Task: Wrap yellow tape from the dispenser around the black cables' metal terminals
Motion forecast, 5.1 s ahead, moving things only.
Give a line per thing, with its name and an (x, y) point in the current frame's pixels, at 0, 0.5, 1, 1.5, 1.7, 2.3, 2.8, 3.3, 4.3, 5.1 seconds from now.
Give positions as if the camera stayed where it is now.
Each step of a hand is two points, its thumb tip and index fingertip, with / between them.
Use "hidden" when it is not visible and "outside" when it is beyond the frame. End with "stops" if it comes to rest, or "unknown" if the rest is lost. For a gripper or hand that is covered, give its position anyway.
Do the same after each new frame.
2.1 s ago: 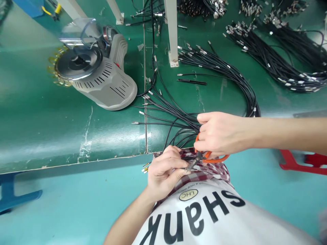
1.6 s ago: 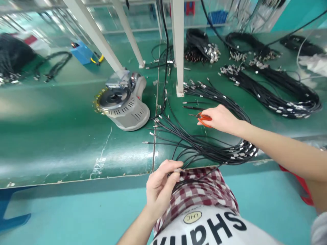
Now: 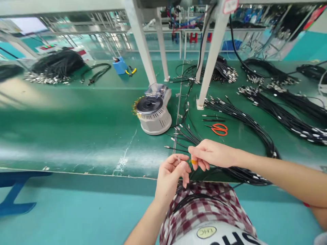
black cable with metal terminal: (183, 163) (198, 161) (203, 162) (205, 161) (206, 162) (206, 162) (206, 161) (206, 161) (203, 162) (169, 175)
piece of yellow tape: (194, 163) (204, 157) (208, 158) (204, 157) (204, 157) (204, 158) (205, 158) (204, 157) (202, 159) hidden
left hand: (186, 161)/(187, 160) (204, 159)/(200, 162) (208, 162)/(197, 150) (212, 163)/(201, 152) (212, 163)/(201, 152) (212, 164)/(202, 153) (209, 160)/(203, 153) (206, 160)/(202, 155) (206, 163)/(200, 162) (174, 169)/(168, 165)
right hand: (187, 151)/(196, 170) (206, 155)/(201, 158) (211, 159)/(208, 159) (206, 159)/(206, 159) (206, 158)/(207, 159) (207, 158)/(209, 160) (208, 158)/(209, 160) (207, 159)/(208, 159) (203, 157)/(203, 158) (184, 153)/(186, 151)

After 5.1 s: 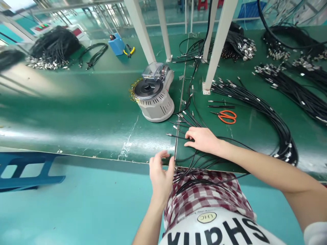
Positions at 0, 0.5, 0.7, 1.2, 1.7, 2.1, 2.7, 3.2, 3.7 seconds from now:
grey tape dispenser: (154, 95) (154, 95) (154, 95) (154, 95) (154, 95) (153, 98) (164, 94) (164, 95) (164, 90)
black cable with metal terminal: (177, 137) (177, 140) (179, 141) (172, 144) (174, 144) stops
piece of yellow tape: hidden hidden hidden (126, 98) (133, 110) (158, 100) (183, 90) (198, 84) (192, 86)
left hand: (174, 158)/(168, 153) (172, 143)/(173, 139) (171, 139)/(173, 140) (169, 144)/(170, 146) (169, 144)/(171, 145) (138, 108)/(135, 104) (163, 104)/(152, 98) (171, 108)/(153, 96) (171, 98)/(149, 85)
right hand: (185, 142)/(187, 140) (184, 144)/(184, 145) (184, 138)/(185, 143) (129, 101)/(131, 109) (132, 112)/(135, 114) (165, 96)/(165, 91) (186, 88)/(185, 83) (191, 89)/(191, 87) (191, 99)/(189, 88)

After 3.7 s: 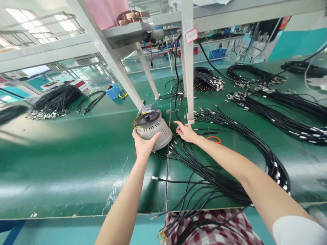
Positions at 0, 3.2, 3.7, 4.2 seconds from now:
grey tape dispenser: (152, 128) hidden (160, 129) (164, 128)
piece of yellow tape: (175, 122) (178, 149) (183, 136) (188, 135)
black power cord: (177, 117) (193, 136) (188, 143) (193, 143)
right hand: (176, 134)/(174, 124) (178, 157)/(176, 151) (187, 144)/(182, 137) (189, 144)/(187, 137)

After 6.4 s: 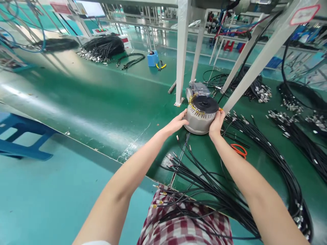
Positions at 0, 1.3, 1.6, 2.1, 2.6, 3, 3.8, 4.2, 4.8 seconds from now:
black cable with metal terminal: hidden hidden hidden hidden hidden hidden (181, 172) (187, 169) (200, 184)
piece of yellow tape: (221, 110) (207, 151) (209, 175) (204, 184) (207, 185) (192, 187) hidden hidden (201, 178)
left hand: (189, 122)/(188, 108) (192, 126)/(190, 113) (208, 174)/(207, 166) (203, 185)/(200, 186) (171, 182)/(168, 173) (169, 203)/(177, 194) (184, 170)/(180, 168) (188, 166)/(183, 165) (200, 188)/(198, 173)
right hand: (221, 112)/(218, 109) (209, 162)/(202, 156) (214, 187)/(206, 183) (211, 185)/(203, 175) (210, 186)/(208, 186) (196, 191)/(193, 191) (194, 197)/(190, 195) (199, 196)/(194, 195) (201, 185)/(202, 181)

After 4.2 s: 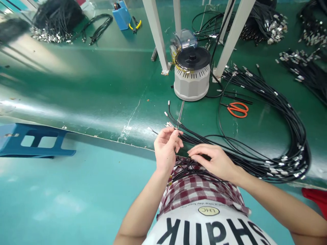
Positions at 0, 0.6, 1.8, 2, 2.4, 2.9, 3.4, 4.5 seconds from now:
black cable with metal terminal: (178, 135) (190, 145) (191, 147) (191, 148) (191, 148) (192, 148) (190, 148) (189, 149)
left hand: (178, 131)/(175, 132) (190, 148)/(188, 135) (190, 151)/(189, 137) (191, 151)/(189, 137) (191, 151)/(190, 137) (192, 151)/(190, 138) (189, 147)/(191, 139) (189, 148)/(188, 151)
right hand: (194, 156)/(190, 156) (192, 146)/(193, 142) (190, 147)/(195, 147) (190, 147)/(195, 147) (190, 147)/(195, 147) (190, 146)/(195, 146) (192, 144)/(193, 146) (189, 143)/(187, 144)

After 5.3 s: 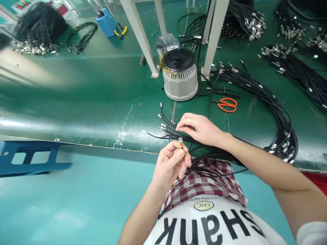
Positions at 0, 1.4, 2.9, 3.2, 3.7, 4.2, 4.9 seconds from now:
black cable with metal terminal: hidden (176, 136) (179, 145) (177, 144) (183, 145) (185, 148) (185, 148)
piece of yellow tape: hidden hidden (191, 144) (185, 142) (186, 144) (185, 145) (184, 145)
left hand: (184, 148)/(184, 151) (178, 136)/(181, 139) (186, 144)/(184, 147) (183, 142)/(182, 144) (184, 147)/(180, 134) (187, 150)/(184, 136) (188, 150)/(184, 137)
right hand: (181, 129)/(178, 132) (179, 132)/(178, 133) (182, 135)/(195, 148) (185, 141)/(182, 140) (187, 145)/(188, 145) (186, 146)/(188, 148) (184, 146)/(188, 148)

